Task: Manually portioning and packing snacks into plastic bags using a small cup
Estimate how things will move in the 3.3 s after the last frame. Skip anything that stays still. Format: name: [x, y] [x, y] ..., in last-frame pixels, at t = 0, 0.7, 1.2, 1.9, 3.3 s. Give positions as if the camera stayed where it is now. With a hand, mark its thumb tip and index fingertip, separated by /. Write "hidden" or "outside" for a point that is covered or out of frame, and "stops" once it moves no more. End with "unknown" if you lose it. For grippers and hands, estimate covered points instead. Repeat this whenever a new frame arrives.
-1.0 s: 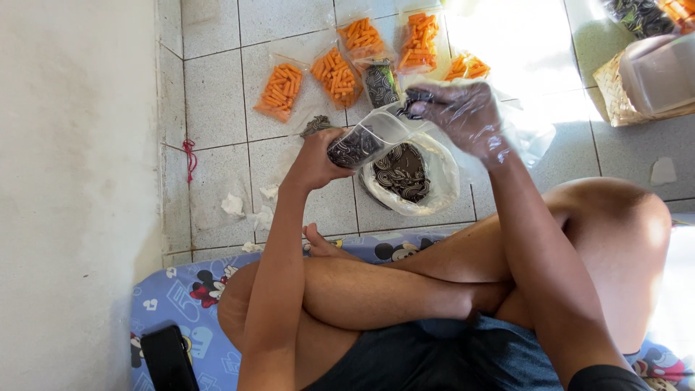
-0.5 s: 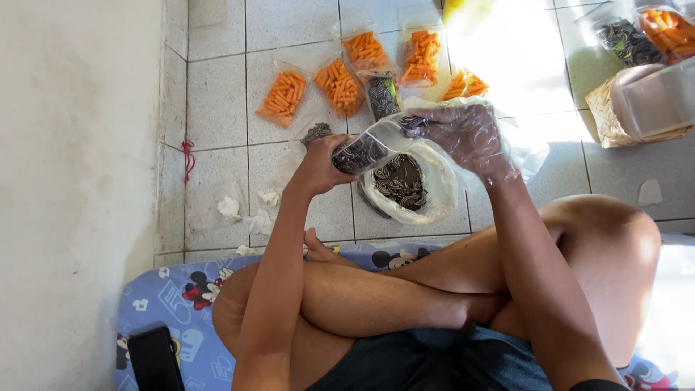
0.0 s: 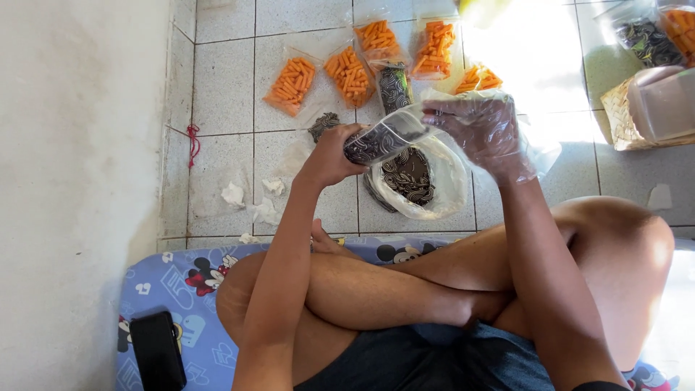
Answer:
clear zip bag of sunflower seeds: [383, 137] [389, 140] [389, 141] [326, 86] [365, 89]
left hand: [369, 172]/[367, 131] [368, 171]/[368, 129] [371, 170]/[370, 128] [359, 127]/[333, 94] [379, 128]/[346, 93]
right hand: [426, 122]/[428, 110] [428, 122]/[430, 118] [423, 125]/[426, 118] [461, 85]/[457, 89] [413, 199]/[411, 189]

